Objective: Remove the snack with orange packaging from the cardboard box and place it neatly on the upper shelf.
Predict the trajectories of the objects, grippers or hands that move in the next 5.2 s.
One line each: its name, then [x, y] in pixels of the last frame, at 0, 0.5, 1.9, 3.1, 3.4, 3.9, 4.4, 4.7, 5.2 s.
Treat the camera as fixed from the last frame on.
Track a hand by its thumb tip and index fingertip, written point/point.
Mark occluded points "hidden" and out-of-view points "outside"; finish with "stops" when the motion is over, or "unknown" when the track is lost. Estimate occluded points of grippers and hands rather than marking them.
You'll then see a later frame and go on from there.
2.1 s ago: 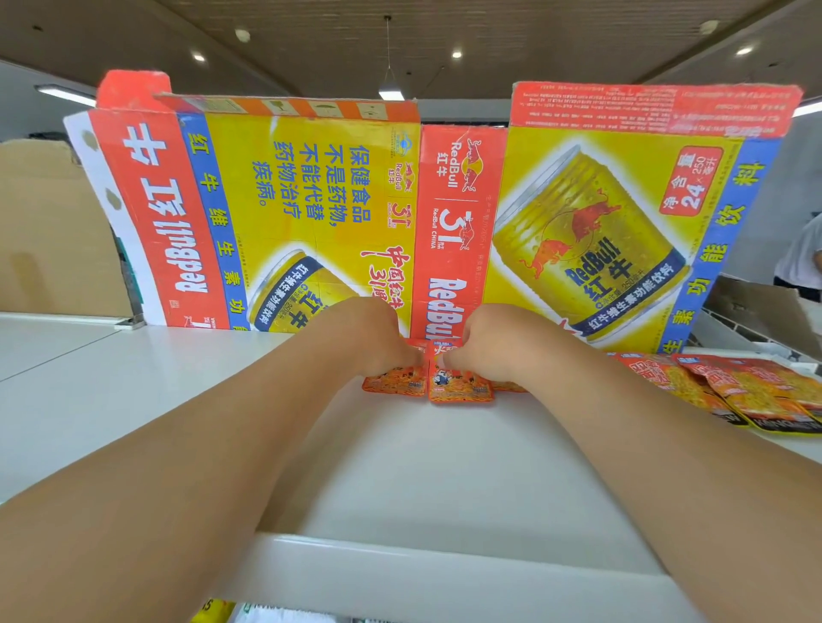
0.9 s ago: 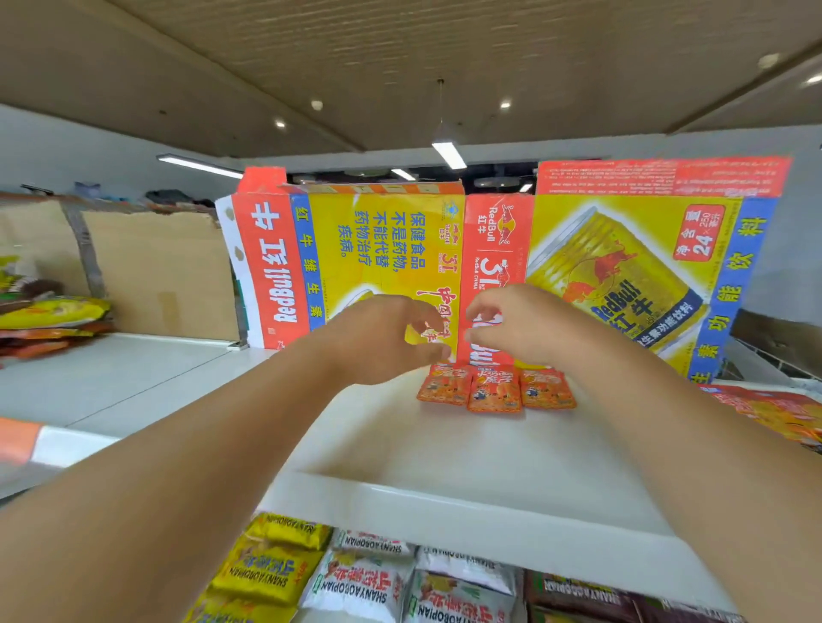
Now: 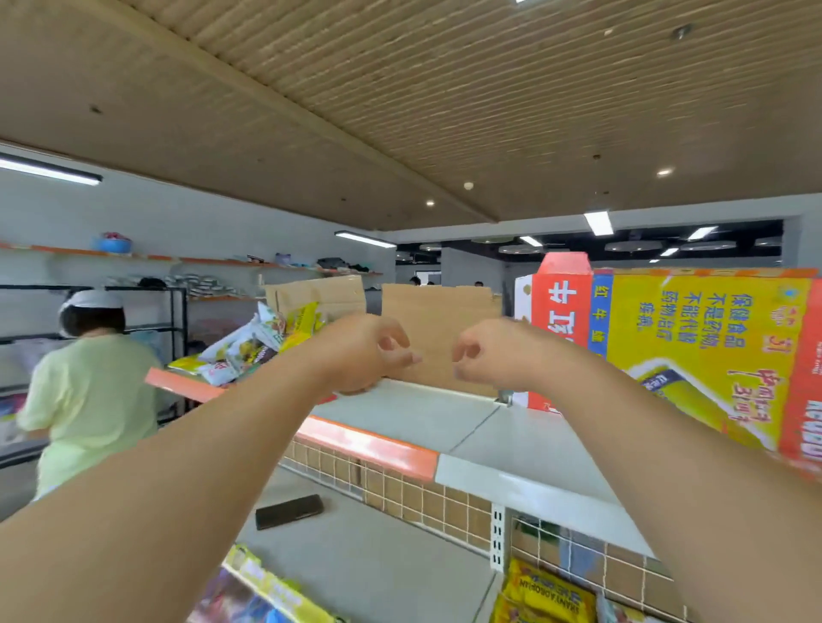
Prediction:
small orange snack packet: hidden hidden hidden [395, 388] [396, 407] [412, 402] [422, 404] stops
left hand: [422, 352]/[408, 351] [290, 375]/[285, 375] [346, 400]/[329, 404] [315, 393]/[329, 387] [321, 395]/[327, 391] [333, 401]/[326, 406] [384, 405]/[383, 394] [373, 372]/[382, 373] [394, 405]/[395, 390]
right hand: [455, 368]/[452, 362] [341, 381]/[343, 378] [357, 401]/[367, 397] [409, 359]/[395, 358] [409, 395]/[382, 398] [396, 405]/[417, 396] [399, 406]/[418, 398] [405, 403]/[424, 394] [408, 405]/[427, 394]

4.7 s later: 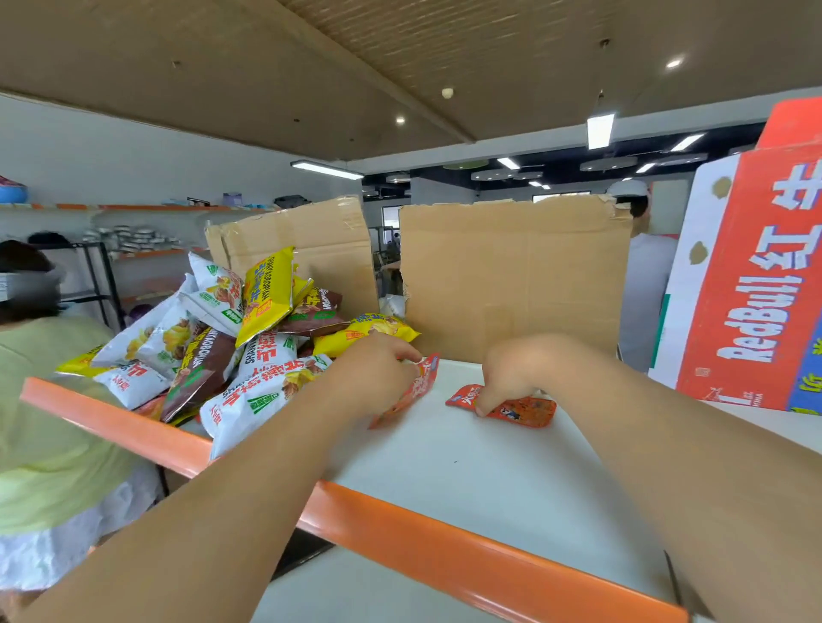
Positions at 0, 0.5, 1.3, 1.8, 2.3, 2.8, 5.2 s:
small orange snack packet: [505, 407] [510, 406] [620, 389] outside outside outside outside
small orange snack packet: [408, 392] [437, 418] [491, 372] [803, 347] outside outside outside
left hand: [413, 364]/[426, 361] [462, 420]/[449, 386] [516, 388]/[513, 333] outside outside outside outside
right hand: [475, 409]/[509, 393] [478, 411]/[512, 392] [588, 392]/[635, 384] outside outside outside outside

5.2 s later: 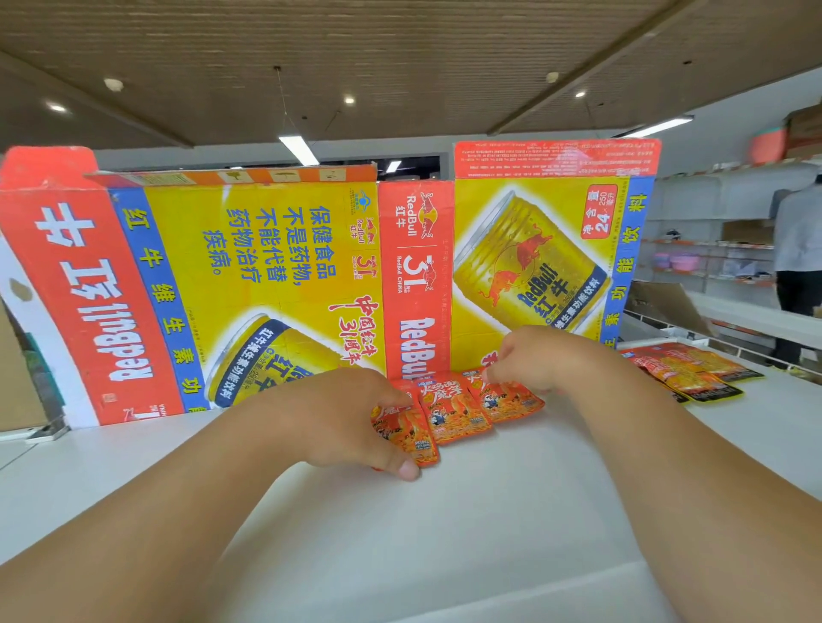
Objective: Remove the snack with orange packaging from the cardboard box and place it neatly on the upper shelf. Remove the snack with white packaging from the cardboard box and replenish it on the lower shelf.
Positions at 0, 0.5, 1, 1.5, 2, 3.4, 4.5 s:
right hand: [480, 372]/[506, 373] [479, 376]/[507, 373] [482, 371]/[508, 372] [420, 371]/[419, 344] [321, 375]/[308, 336] outside outside

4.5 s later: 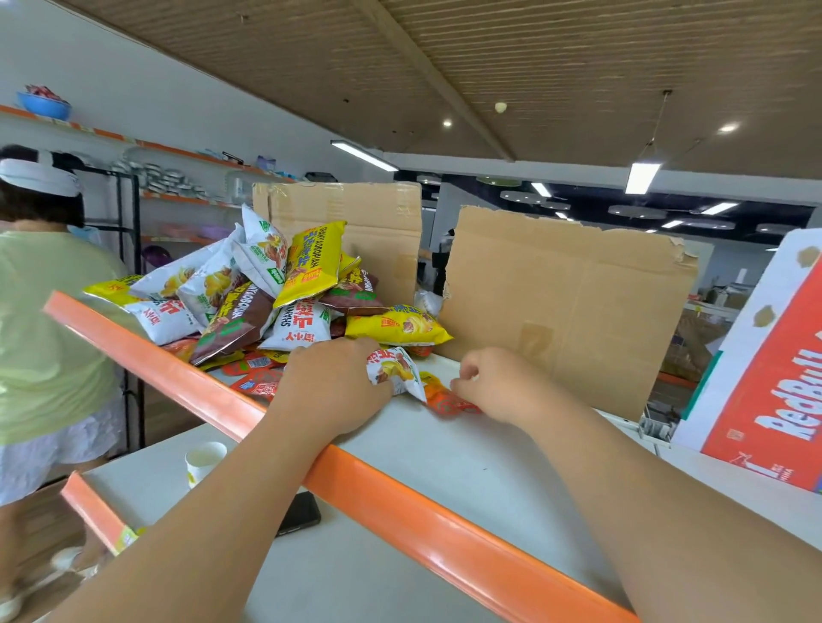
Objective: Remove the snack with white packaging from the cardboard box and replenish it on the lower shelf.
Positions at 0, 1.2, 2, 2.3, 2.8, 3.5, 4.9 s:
white yam chip bag: [383, 372] [402, 390] [440, 393] [594, 402] outside hidden hidden
yellow and orange snack packet: [446, 397] [498, 420] [537, 384] [718, 391] hidden hidden hidden
left hand: [404, 375]/[376, 355] [422, 411]/[414, 356] [454, 412]/[460, 365] [606, 422]/[617, 377] outside unknown
right hand: [452, 383]/[462, 390] [464, 406]/[485, 420] [528, 395]/[522, 369] [703, 413]/[695, 380] outside unknown

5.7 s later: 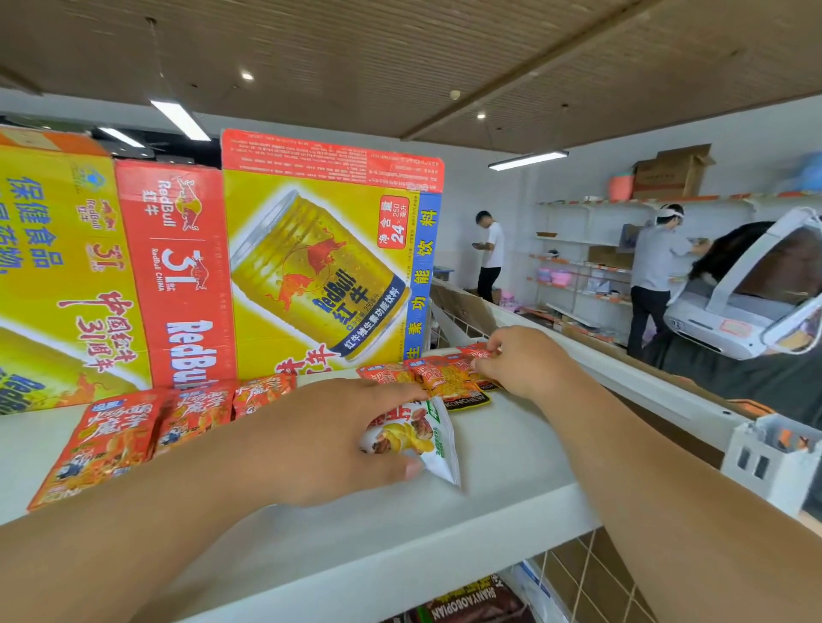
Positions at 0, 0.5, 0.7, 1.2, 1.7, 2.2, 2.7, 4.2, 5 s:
white yam chip bag: [401, 437] [400, 439] [400, 438] [398, 440] [359, 465] [312, 492] [224, 587] outside outside
yellow and orange snack packet: [480, 358] [476, 366] [477, 365] [476, 366] [483, 376] [493, 392] hidden hidden hidden
left hand: [424, 462]/[433, 379] [421, 469]/[434, 381] [421, 467]/[434, 380] [417, 469]/[435, 382] [358, 434]/[350, 378] [205, 500]/[209, 466] [114, 572]/[144, 494] outside outside
right hand: [475, 360]/[489, 352] [473, 369]/[486, 369] [474, 371]/[489, 368] [468, 367]/[490, 367] [346, 384]/[350, 364] [315, 507]/[292, 416] [298, 507]/[206, 460] outside outside

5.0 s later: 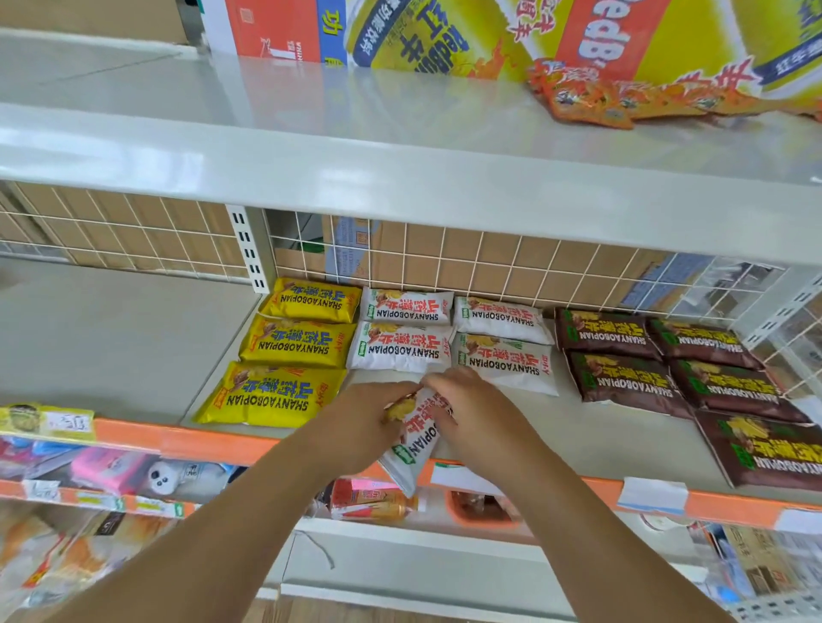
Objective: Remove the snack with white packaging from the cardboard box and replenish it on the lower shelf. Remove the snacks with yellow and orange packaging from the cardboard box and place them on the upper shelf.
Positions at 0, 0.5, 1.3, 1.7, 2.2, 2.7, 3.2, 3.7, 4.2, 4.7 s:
white yam chip bag: [415, 434] [415, 418] [397, 403] [392, 403] [392, 403] hidden hidden hidden hidden hidden
left hand: [401, 421]/[430, 387] [381, 444]/[404, 416] [413, 488]/[389, 442] [412, 467]/[389, 421] [379, 459]/[374, 396] outside unknown
right hand: [431, 406]/[418, 378] [416, 430]/[416, 381] [434, 442]/[415, 402] [426, 437]/[410, 394] [401, 426]/[381, 383] outside unknown

